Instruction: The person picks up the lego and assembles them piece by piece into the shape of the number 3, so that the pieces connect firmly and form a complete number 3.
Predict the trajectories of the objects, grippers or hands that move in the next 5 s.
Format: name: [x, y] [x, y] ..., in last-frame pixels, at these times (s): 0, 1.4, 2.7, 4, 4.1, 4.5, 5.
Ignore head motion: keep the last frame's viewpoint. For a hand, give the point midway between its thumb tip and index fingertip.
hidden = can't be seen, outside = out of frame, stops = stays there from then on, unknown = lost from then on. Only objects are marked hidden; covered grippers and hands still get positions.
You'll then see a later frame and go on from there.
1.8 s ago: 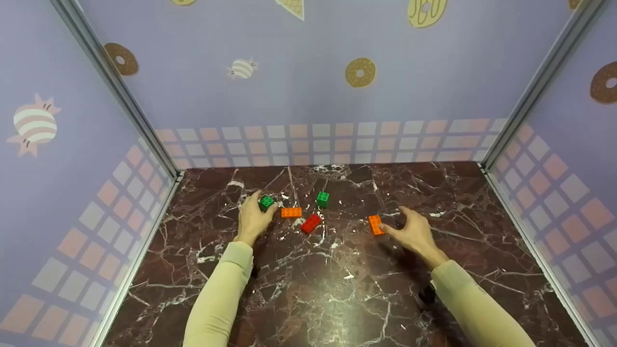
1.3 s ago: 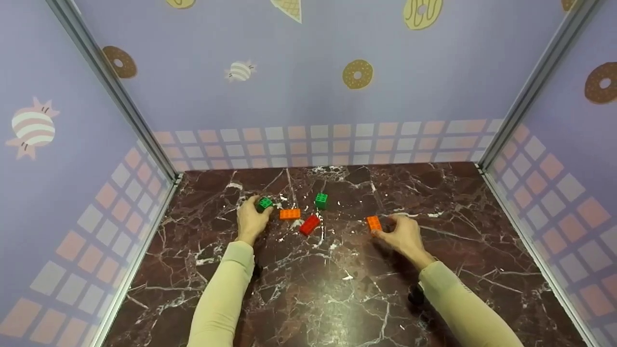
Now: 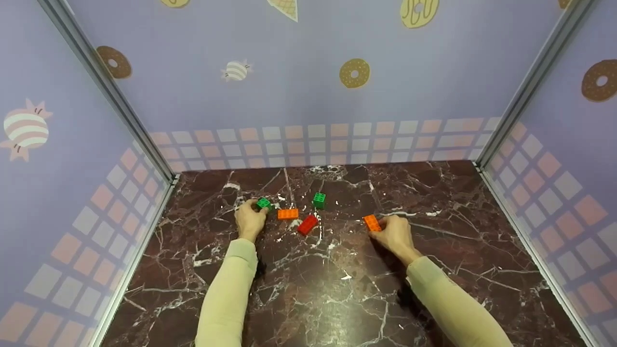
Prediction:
small green lego brick: [263, 204] [276, 206] [311, 214] [339, 227] [340, 228] [346, 231] [348, 233]
long orange lego brick: [372, 224] [365, 222] [343, 235] [341, 243] stops
left hand: [259, 201] [272, 202] [306, 209] [334, 223] [335, 223] [341, 226] [344, 227]
right hand: [370, 226] [367, 222] [345, 232] [343, 235] [344, 232] stops

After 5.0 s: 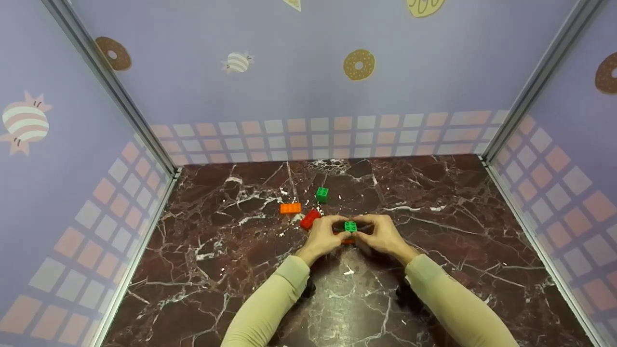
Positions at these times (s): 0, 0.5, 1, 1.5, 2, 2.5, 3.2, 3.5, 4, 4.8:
left hand: [347, 222] [346, 224] [345, 225] [345, 228] [345, 228] [339, 219] [320, 212] [314, 213] [310, 212] [308, 215]

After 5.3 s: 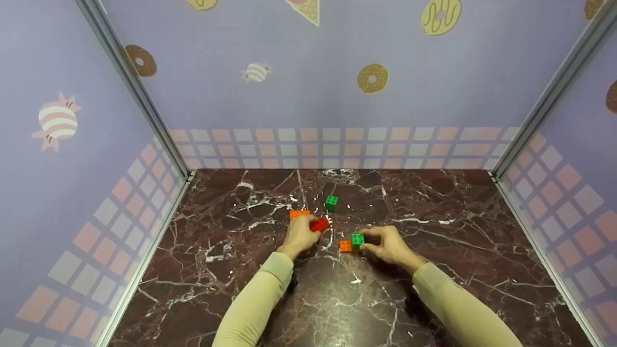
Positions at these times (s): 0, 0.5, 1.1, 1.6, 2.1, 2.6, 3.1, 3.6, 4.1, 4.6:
long red lego brick: [319, 225] [321, 224] [326, 224] [333, 225] [339, 227] [346, 228] [350, 232] stops
left hand: [315, 222] [317, 221] [323, 220] [330, 221] [336, 223] [343, 224] [347, 227] stops
right hand: [355, 237] [356, 237] [355, 237] [355, 236] [353, 230] [353, 224] [356, 226] [355, 229] stops

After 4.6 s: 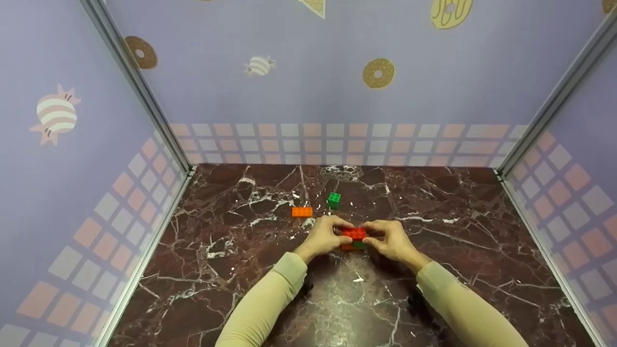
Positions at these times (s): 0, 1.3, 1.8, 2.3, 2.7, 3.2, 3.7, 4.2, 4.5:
left hand: [350, 229] [347, 221] [337, 204] [334, 196] [328, 193] [333, 192] stops

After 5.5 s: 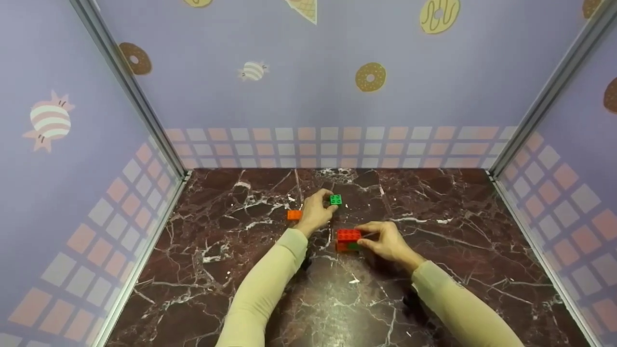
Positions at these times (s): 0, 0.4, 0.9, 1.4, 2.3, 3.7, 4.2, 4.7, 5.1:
small green lego brick: [335, 200] [337, 200] [342, 202] [346, 206] [356, 215] [355, 225] stops
left hand: [332, 197] [333, 197] [339, 198] [342, 203] [351, 212] [350, 222] stops
right hand: [352, 232] [352, 232] [353, 231] [354, 228] [357, 212] [354, 222] stops

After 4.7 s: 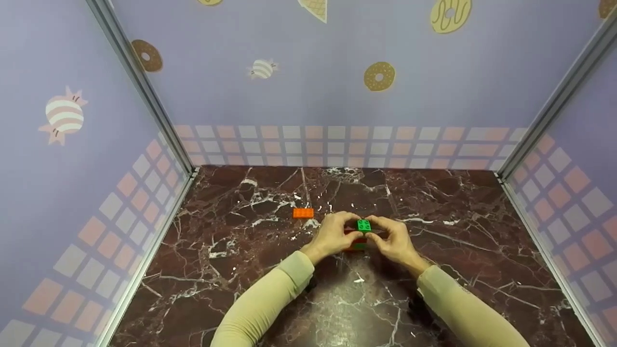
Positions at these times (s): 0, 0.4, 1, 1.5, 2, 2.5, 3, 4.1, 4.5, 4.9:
left hand: [358, 223] [358, 223] [357, 224] [355, 226] [356, 226] [356, 226] [347, 222] [312, 208] [307, 207] [306, 207]

